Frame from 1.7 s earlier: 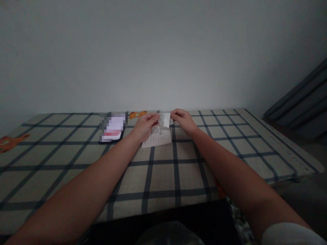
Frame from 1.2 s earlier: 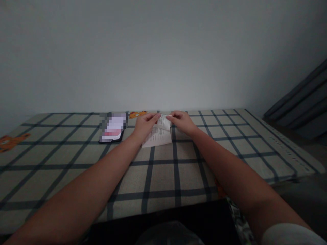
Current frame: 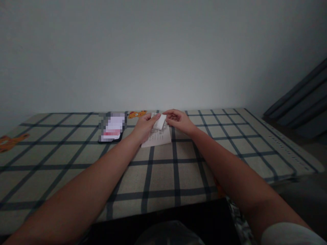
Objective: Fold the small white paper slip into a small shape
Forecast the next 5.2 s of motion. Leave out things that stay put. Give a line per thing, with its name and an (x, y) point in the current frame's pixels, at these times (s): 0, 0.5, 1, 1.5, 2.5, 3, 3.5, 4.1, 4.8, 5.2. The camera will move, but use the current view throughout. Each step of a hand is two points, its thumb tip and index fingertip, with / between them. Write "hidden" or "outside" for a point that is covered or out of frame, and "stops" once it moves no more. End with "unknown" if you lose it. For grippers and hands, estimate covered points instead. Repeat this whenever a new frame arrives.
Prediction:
left hand: (161, 114)/(161, 118) (164, 118)/(165, 118) (165, 118)/(165, 118) (164, 119)/(164, 120) (159, 115)/(160, 116) (158, 112)/(158, 112) (164, 122)/(161, 115) (159, 118)/(158, 118) stops
right hand: (165, 121)/(163, 115) (166, 120)/(164, 118) (167, 119)/(164, 118) (167, 118)/(167, 121) (166, 120)/(167, 121) (170, 118)/(165, 116) (166, 117)/(167, 114) (167, 119)/(161, 117) (166, 118)/(166, 112) (168, 120)/(166, 120)

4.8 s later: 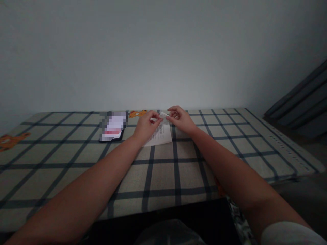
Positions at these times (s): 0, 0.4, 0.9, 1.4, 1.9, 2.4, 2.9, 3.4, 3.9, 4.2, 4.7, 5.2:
small folded white paper slip: (163, 116) (164, 117) (165, 120) (165, 120) (165, 118) (165, 123) (166, 121) (165, 120) (163, 120) (162, 117) (161, 117) (164, 119)
left hand: (162, 120)/(160, 120) (161, 118)/(160, 119) (162, 119)/(161, 122) (163, 115)/(159, 122) (165, 119)/(164, 118) (165, 118)/(164, 117) (166, 119)/(167, 119) (166, 120)/(166, 120) (164, 118)/(163, 118) (163, 117)/(161, 116) (163, 117)/(159, 117) (162, 115)/(162, 119)
right hand: (167, 118)/(167, 112) (169, 120)/(167, 119) (168, 122)/(165, 121) (167, 123)/(163, 122) (166, 119)/(166, 118) (166, 117)/(168, 119) (168, 114)/(169, 116) (167, 114)/(168, 116) (166, 119)/(166, 119) (165, 120)/(168, 122) (167, 118)/(170, 120) (167, 118)/(168, 119)

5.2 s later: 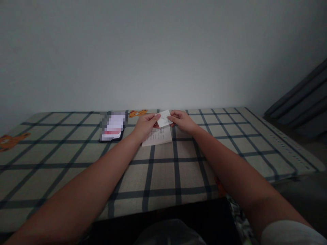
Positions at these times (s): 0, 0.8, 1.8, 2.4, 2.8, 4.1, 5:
left hand: (162, 114)/(162, 118) (166, 121)/(165, 124) (163, 116)/(162, 119) (160, 118)/(162, 113) stops
right hand: (167, 118)/(168, 119) (169, 115)/(171, 116) (170, 114)/(171, 116) (172, 116)/(171, 114) (172, 114)/(171, 112) (171, 117)/(168, 114) (171, 118)/(167, 115)

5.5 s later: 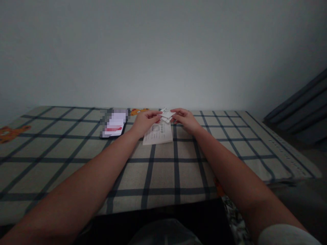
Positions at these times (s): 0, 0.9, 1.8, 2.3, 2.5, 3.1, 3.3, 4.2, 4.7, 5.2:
small folded white paper slip: (167, 115) (166, 118) (165, 122) (165, 122) (164, 121) (165, 120) (166, 120) (166, 122) stops
right hand: (172, 116)/(170, 113) (170, 116)/(170, 117) (168, 122)/(168, 123) (168, 121)/(167, 119) (168, 123)/(167, 120) (169, 123)/(166, 120) (168, 124)/(165, 121) (166, 121)/(167, 121) (169, 117)/(170, 120) (169, 115)/(171, 123)

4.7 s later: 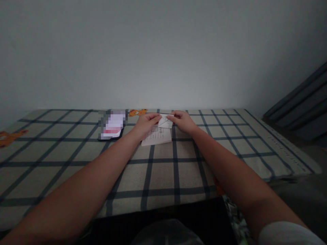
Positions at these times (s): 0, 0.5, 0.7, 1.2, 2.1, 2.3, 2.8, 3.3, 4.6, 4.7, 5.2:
small folded white paper slip: (166, 122) (166, 122) (168, 123) (167, 118) (168, 114) (167, 114) (163, 115) stops
right hand: (167, 117)/(168, 120) (167, 116)/(170, 123) (168, 115)/(173, 123) (167, 118)/(165, 120) (166, 121)/(168, 123) (166, 122)/(167, 123) (165, 124)/(168, 128) (167, 125)/(170, 127) (166, 123)/(171, 126) (166, 124)/(171, 127) (166, 120)/(172, 124)

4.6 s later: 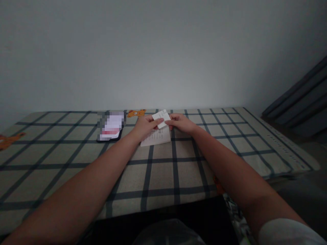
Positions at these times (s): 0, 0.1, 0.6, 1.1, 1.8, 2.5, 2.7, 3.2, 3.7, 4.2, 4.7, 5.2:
left hand: (163, 119)/(160, 123) (163, 120)/(161, 123) (162, 116)/(160, 121) (162, 118)/(161, 121) (159, 115)/(159, 116) (162, 117)/(160, 115) (161, 116)/(160, 118) (164, 120)/(163, 113) (164, 121)/(163, 115) (163, 119)/(160, 119) (163, 119)/(159, 118) (162, 117)/(158, 116)
right hand: (165, 123)/(170, 126) (165, 124)/(170, 126) (165, 120)/(171, 124) (166, 116)/(171, 123) (169, 112)/(170, 118) (168, 116)/(166, 115) (167, 115)/(168, 119) (166, 118)/(165, 120) (165, 120)/(165, 117) (167, 117)/(166, 115) (166, 118)/(167, 123) (165, 120)/(166, 124)

